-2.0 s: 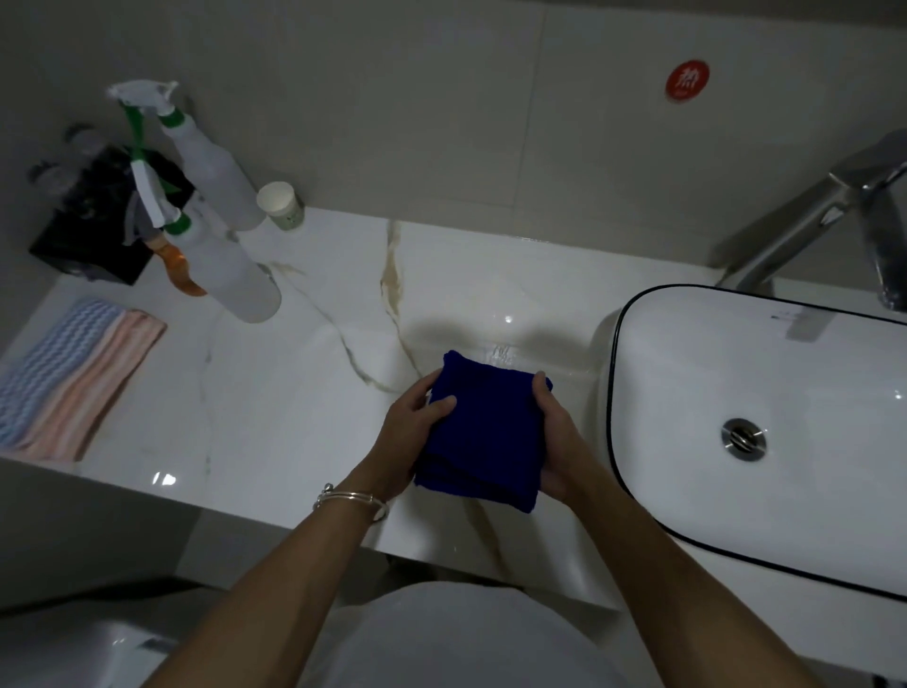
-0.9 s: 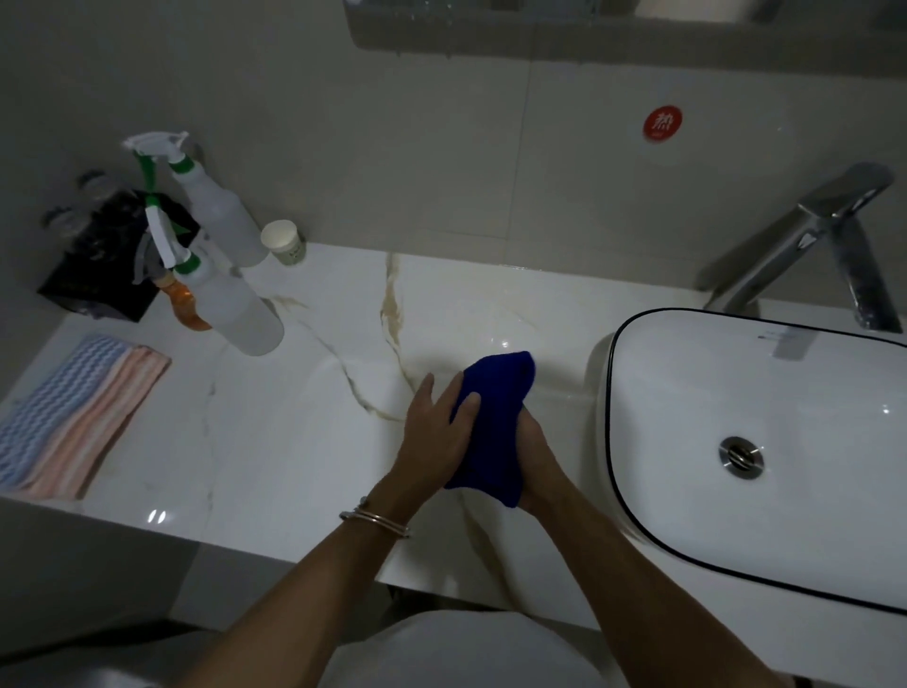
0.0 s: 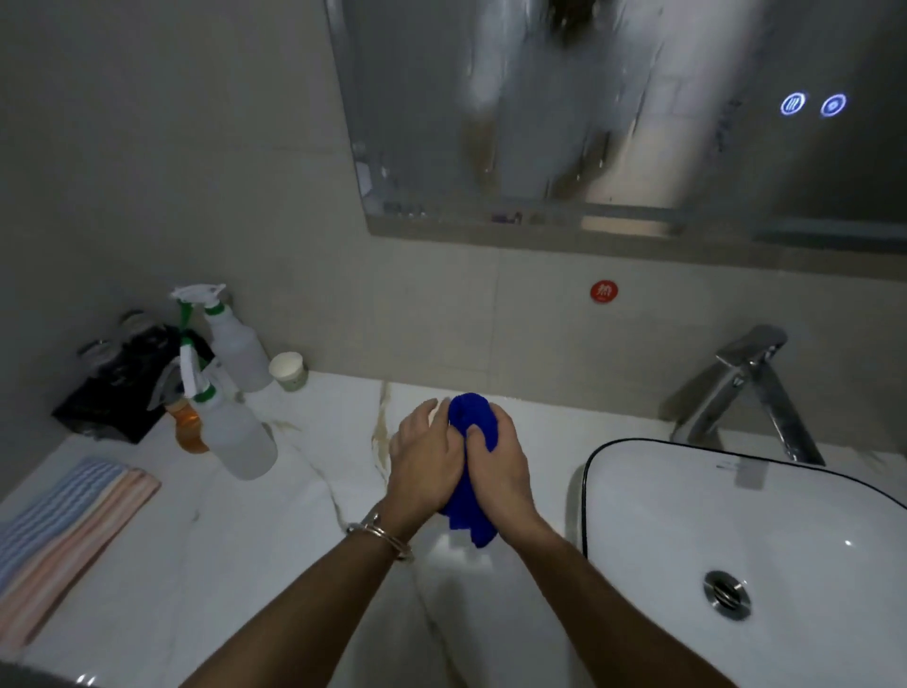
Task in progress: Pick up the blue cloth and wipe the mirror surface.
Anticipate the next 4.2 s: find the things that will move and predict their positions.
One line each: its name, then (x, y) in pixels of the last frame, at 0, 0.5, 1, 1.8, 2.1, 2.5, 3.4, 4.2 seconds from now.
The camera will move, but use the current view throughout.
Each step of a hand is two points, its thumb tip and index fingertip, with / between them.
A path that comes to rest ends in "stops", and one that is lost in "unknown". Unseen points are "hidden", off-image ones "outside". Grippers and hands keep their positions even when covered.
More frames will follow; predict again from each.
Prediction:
blue cloth: (466, 461) (404, 233) (373, 200) (356, 59) (390, 93) (390, 156) outside (396, 177)
left hand: (450, 421)/(455, 404) (358, 231)/(348, 184) (314, 182)/(309, 133) (333, 72)/outside (381, 116)/(357, 29) (396, 187)/(370, 106) outside (391, 195)/(374, 127)
right hand: (475, 424)/(472, 403) (400, 243)/(412, 197) (377, 215)/(370, 170) (364, 86)/(348, 29) (419, 106)/(390, 46) (400, 172)/(391, 122) outside (406, 199)/(397, 143)

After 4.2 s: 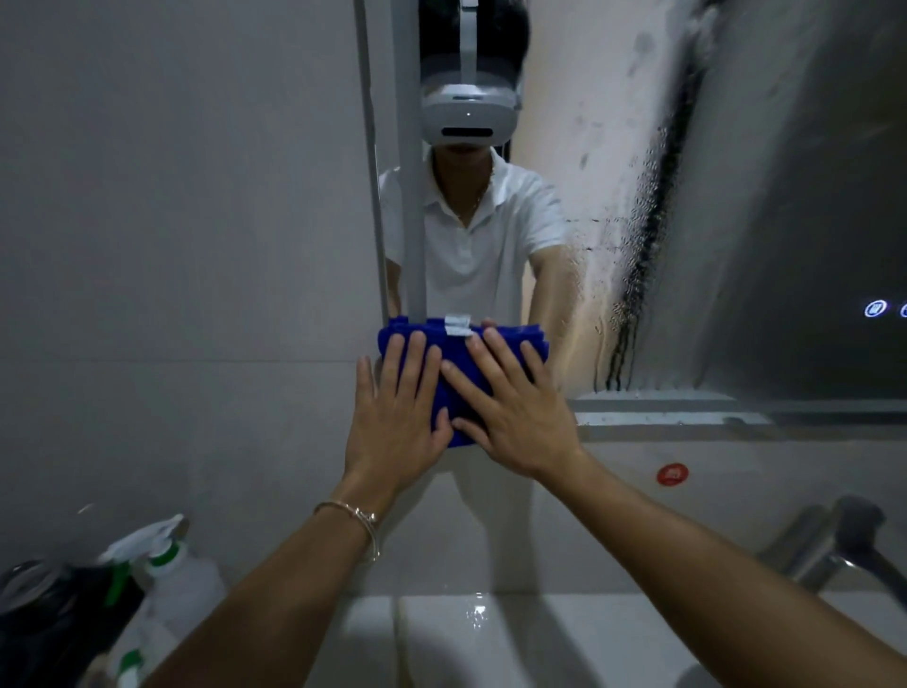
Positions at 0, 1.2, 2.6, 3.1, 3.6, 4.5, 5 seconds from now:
blue cloth: (449, 389) (426, 413) (581, 113) (544, 202) (481, 272) (477, 154) outside
left hand: (440, 406)/(425, 338) (410, 431)/(402, 367) (563, 151)/(564, 19) (521, 239)/(523, 138) (470, 299)/(463, 211) (465, 192)/(451, 77) (443, 36)/outside
right hand: (459, 409)/(451, 352) (459, 424)/(425, 377) (599, 149)/(591, 49) (548, 218)/(554, 144) (492, 274)/(486, 215) (483, 164)/(477, 89) outside

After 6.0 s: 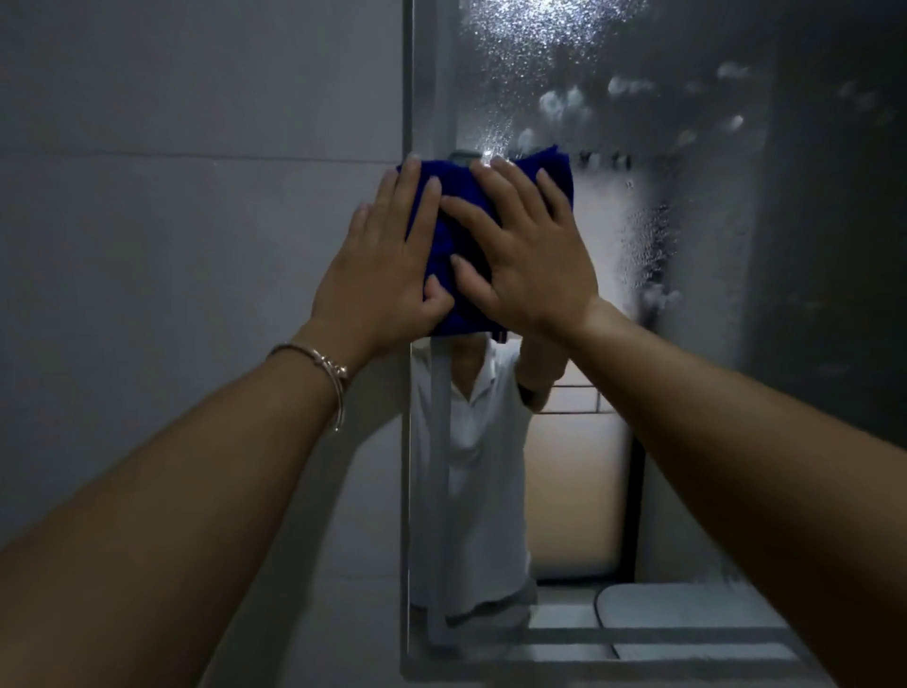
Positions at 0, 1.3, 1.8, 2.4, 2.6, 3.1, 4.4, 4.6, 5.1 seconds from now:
blue cloth: (456, 241) (445, 548) (448, 607) (549, 615) (627, 638) (634, 643) outside outside outside
left hand: (436, 275)/(424, 179) (427, 574)/(415, 495) (434, 630)/(415, 555) (536, 652)/(512, 574) (611, 663)/(584, 587) (622, 663)/(593, 592) (890, 681)/(897, 605) outside outside
right hand: (454, 251)/(455, 192) (444, 549)/(436, 493) (449, 604)/(437, 552) (566, 612)/(540, 564) (636, 624)/(613, 581) (645, 657)/(624, 592) outside outside outside

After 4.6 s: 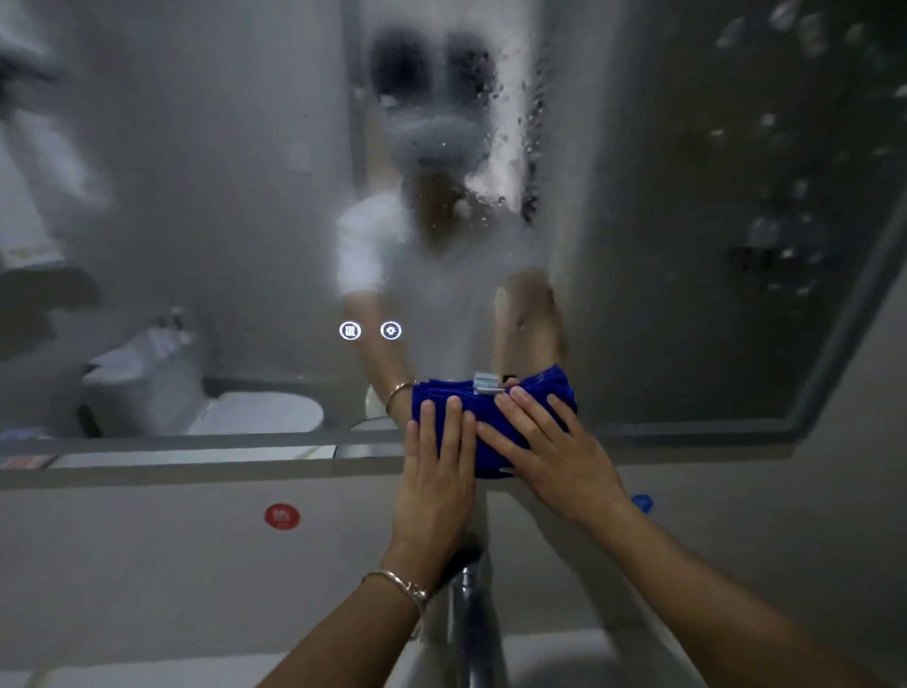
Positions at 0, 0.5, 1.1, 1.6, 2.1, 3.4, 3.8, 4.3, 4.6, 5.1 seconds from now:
blue cloth: (486, 417) (544, 318) (492, 300) (523, 399) (580, 161) (745, 158) (712, 364) (714, 419) (819, 167) (834, 192)
left hand: (461, 465)/(458, 404) (531, 334)/(521, 251) (481, 334)/(465, 245) (518, 427)/(507, 354) (576, 190)/(557, 90) (751, 173)/(727, 83) (699, 387)/(701, 320) (693, 447)/(696, 380) (822, 188)/(809, 92) (826, 218)/(837, 130)
right hand: (518, 441)/(483, 407) (553, 338)/(542, 263) (499, 309)/(509, 243) (527, 405)/(528, 343) (595, 156)/(591, 76) (745, 161)/(747, 81) (707, 364)/(730, 312) (705, 417)/(729, 369) (819, 164)/(836, 94) (832, 198)/(854, 136)

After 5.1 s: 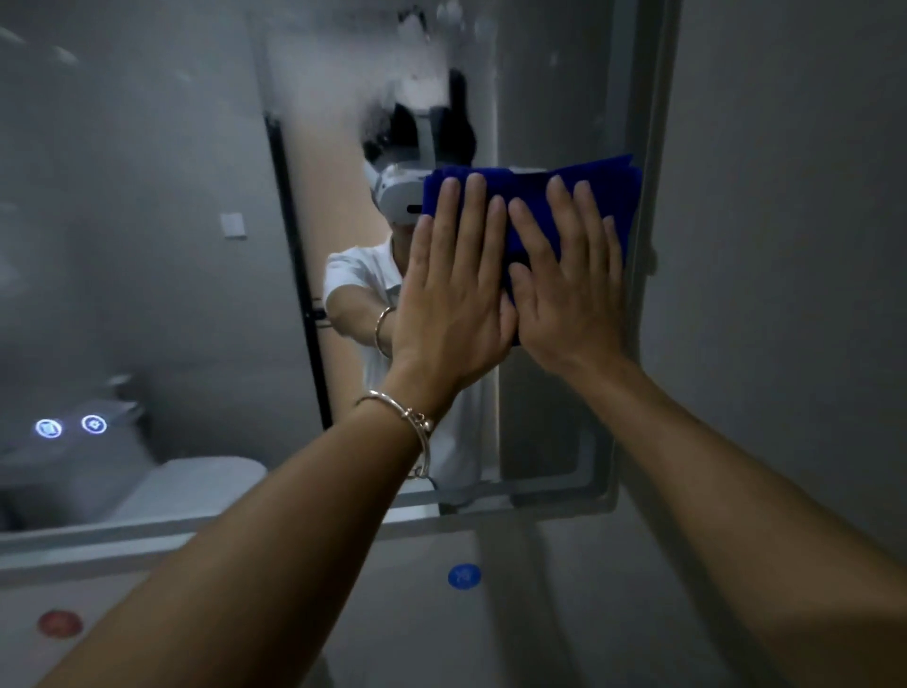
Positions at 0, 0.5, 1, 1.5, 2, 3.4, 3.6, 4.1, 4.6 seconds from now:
blue cloth: (514, 250) (560, 463) (562, 459) (509, 208) (258, 289) (80, 493) (44, 335) outside outside
left hand: (510, 276)/(489, 193) (549, 492)/(543, 435) (538, 481)/(546, 423) (491, 248)/(482, 157) (246, 329)/(222, 240) (99, 527)/(64, 448) (45, 372)/(10, 285) outside outside
right hand: (517, 256)/(523, 195) (559, 470)/(566, 429) (565, 454)/(570, 415) (511, 218)/(521, 149) (267, 292)/(259, 224) (91, 493)/(64, 443) (39, 332)/(38, 274) outside outside

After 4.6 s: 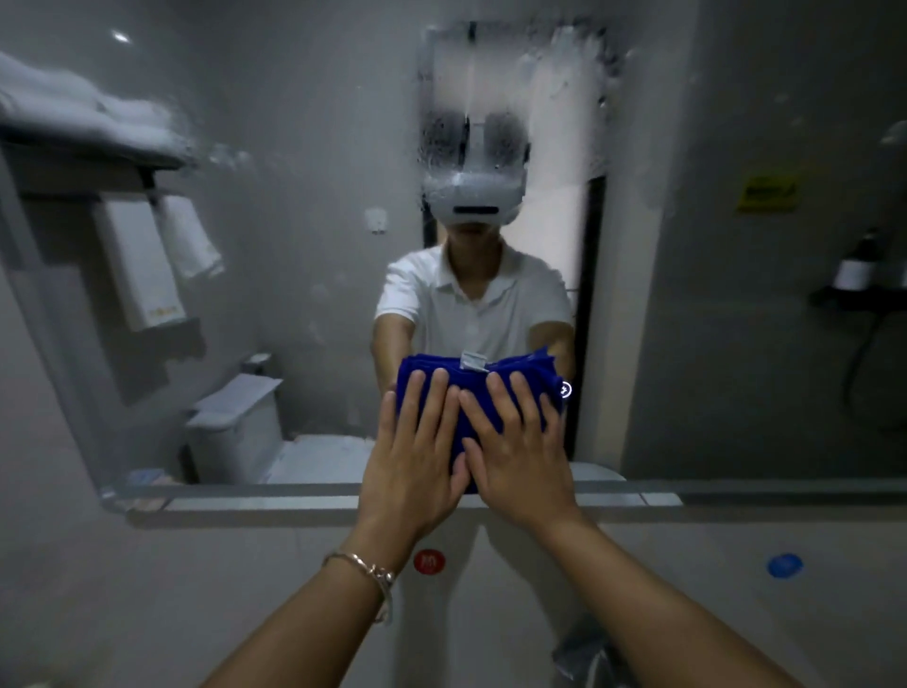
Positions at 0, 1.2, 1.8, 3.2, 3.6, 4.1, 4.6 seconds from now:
blue cloth: (465, 423) (360, 478) (335, 437) (281, 164) (125, 116) (20, 103) (216, 37)
left hand: (461, 447)/(449, 375) (363, 501)/(339, 433) (343, 468)/(323, 398) (272, 214)/(251, 115) (119, 163)/(88, 55) (25, 153)/outside (204, 76)/outside
right hand: (469, 432)/(473, 374) (372, 495)/(363, 436) (343, 452)/(327, 395) (281, 177)/(278, 105) (124, 129)/(119, 53) (15, 122)/(19, 55) (218, 45)/outside

